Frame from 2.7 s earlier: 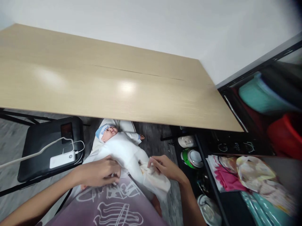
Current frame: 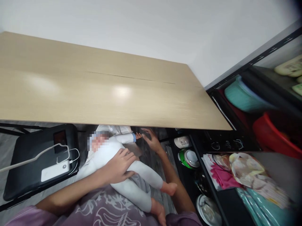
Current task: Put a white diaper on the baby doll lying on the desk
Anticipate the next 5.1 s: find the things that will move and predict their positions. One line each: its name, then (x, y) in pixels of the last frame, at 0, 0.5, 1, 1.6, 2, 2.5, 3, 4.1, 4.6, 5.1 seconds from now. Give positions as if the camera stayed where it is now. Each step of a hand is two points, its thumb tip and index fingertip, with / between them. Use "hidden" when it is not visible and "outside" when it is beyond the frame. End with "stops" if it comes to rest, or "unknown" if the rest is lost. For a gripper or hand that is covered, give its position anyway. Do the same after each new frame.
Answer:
baby doll in white outfit: (116, 163) (115, 159) (116, 170) (124, 120) (122, 97) (120, 77) (120, 70) stops
white diaper: (126, 132) (126, 132) (126, 132) (126, 132) (126, 132) (126, 132) hidden (126, 145) (126, 167) (119, 131)
left hand: (136, 173)/(138, 163) (100, 164)/(99, 155) (94, 173)/(87, 155) (102, 115)/(101, 107) (105, 95)/(101, 86) (107, 75)/(101, 72) (100, 72)/(96, 67) (127, 141)/(120, 143) (125, 177)/(123, 156) (117, 133)/(113, 133)
right hand: (143, 134)/(140, 130) (118, 141)/(120, 136) (132, 148)/(130, 138) (142, 111)/(145, 109) (137, 94)/(142, 94) (134, 77)/(139, 79) (140, 79)/(142, 73) (130, 137)/(132, 138) (131, 170)/(133, 160) (125, 134)/(127, 131)

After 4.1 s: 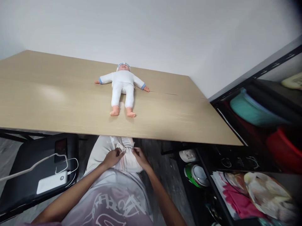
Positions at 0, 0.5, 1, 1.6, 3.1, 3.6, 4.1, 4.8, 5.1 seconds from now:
baby doll in white outfit: (123, 81) (123, 81) (123, 81) (123, 81) (128, 74) (122, 72) (122, 79) (122, 87) (122, 87)
white diaper: (126, 157) (125, 186) (119, 142) (119, 141) (121, 108) (121, 105) (122, 102) (122, 104) (123, 100)
left hand: (128, 152)/(121, 155) (123, 196)/(122, 171) (117, 145)/(113, 144) (113, 148)/(110, 143) (133, 78)/(138, 74) (133, 83)/(136, 78) (119, 99)/(125, 93) (114, 109)/(118, 105) (116, 102)/(116, 103)
right hand: (131, 149)/(133, 149) (130, 188)/(133, 177) (126, 147)/(128, 143) (112, 128)/(116, 116) (116, 96)/(117, 90) unknown

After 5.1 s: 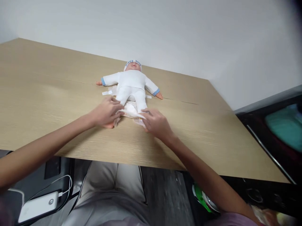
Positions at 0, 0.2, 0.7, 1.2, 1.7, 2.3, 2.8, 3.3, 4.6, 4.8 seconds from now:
white diaper: (130, 110) (133, 98) (131, 94) (130, 103) (129, 108) (129, 109) (130, 105) (128, 105) stops
left hand: (122, 114)/(121, 113) (126, 89)/(122, 91) (126, 79)/(125, 85) (120, 83)/(116, 83) (145, 99)/(143, 92) (144, 106)/(143, 93) (131, 94)/(131, 83) (117, 91)/(112, 93) (122, 92)/(117, 94) (122, 90)/(117, 95)
right hand: (143, 118)/(139, 116) (145, 94)/(143, 97) (141, 82)/(142, 91) (151, 103)/(151, 102) (147, 109)/(152, 110) (145, 95)/(148, 102) (143, 104)/(140, 96) (142, 105)/(140, 95) (122, 90)/(121, 82) (128, 89)/(124, 80)

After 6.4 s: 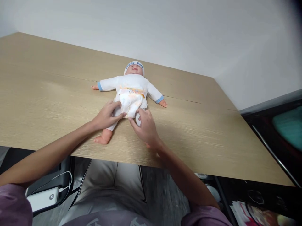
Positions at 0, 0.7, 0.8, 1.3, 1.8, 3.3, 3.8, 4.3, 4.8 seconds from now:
baby doll in white outfit: (132, 90) (132, 90) (132, 90) (132, 90) (132, 90) outside (120, 212) (123, 223) (120, 221)
white diaper: (130, 103) (132, 104) (132, 105) (132, 105) (129, 104) hidden hidden outside hidden
left hand: (127, 114)/(119, 113) (126, 114)/(118, 107) (125, 114)/(118, 107) (126, 110)/(126, 108) (126, 109)/(126, 109) outside outside/(95, 207) outside/(134, 222) outside
right hand: (130, 118)/(133, 117) (131, 116)/(136, 120) (132, 116)/(137, 121) (133, 114)/(137, 120) (135, 116)/(137, 115) (147, 195)/(136, 181) (141, 190)/(138, 185) (144, 183)/(143, 178) (139, 223)/(137, 221)

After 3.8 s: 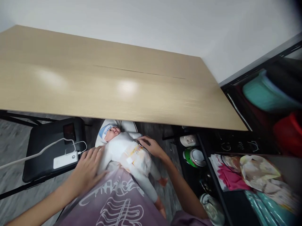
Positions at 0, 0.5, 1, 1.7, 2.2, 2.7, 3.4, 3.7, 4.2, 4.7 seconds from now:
baby doll in white outfit: (126, 153) (128, 153) (125, 153) (126, 151) (121, 151) (121, 157) (123, 154) (118, 154) (129, 146) (129, 111)
white diaper: (137, 160) (142, 162) (146, 168) (159, 185) hidden hidden (131, 142) stops
left hand: (111, 169)/(108, 150) (136, 156)/(135, 154) (124, 180)/(120, 179) (150, 157)/(149, 149) (140, 157)/(144, 148) (142, 170)/(143, 162) (116, 159)/(116, 149) (100, 166)/(95, 162) (98, 146)/(95, 132) (107, 102)/(102, 96)
right hand: (139, 142)/(137, 141) (141, 139)/(141, 138) (138, 151)/(137, 154) (144, 173)/(150, 177) unknown

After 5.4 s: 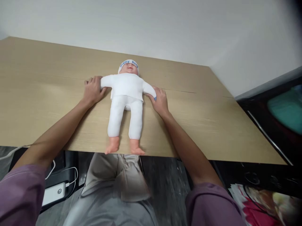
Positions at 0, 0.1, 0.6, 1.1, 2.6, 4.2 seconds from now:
baby doll in white outfit: (127, 92) (127, 87) (128, 77) stops
white diaper: (132, 177) (132, 177) (132, 177) (132, 177) (125, 197) (121, 151)
left hand: (107, 87)/(102, 79) (108, 83)/(103, 76) (108, 78)/(102, 71) (107, 80)/(100, 71) (125, 213)/(116, 188) (122, 119)/(139, 118)
right hand: (147, 94)/(150, 87) (147, 89)/(150, 83) (151, 85)/(154, 78) (151, 92)/(153, 82) (131, 201)/(131, 175) (113, 145)/(117, 128)

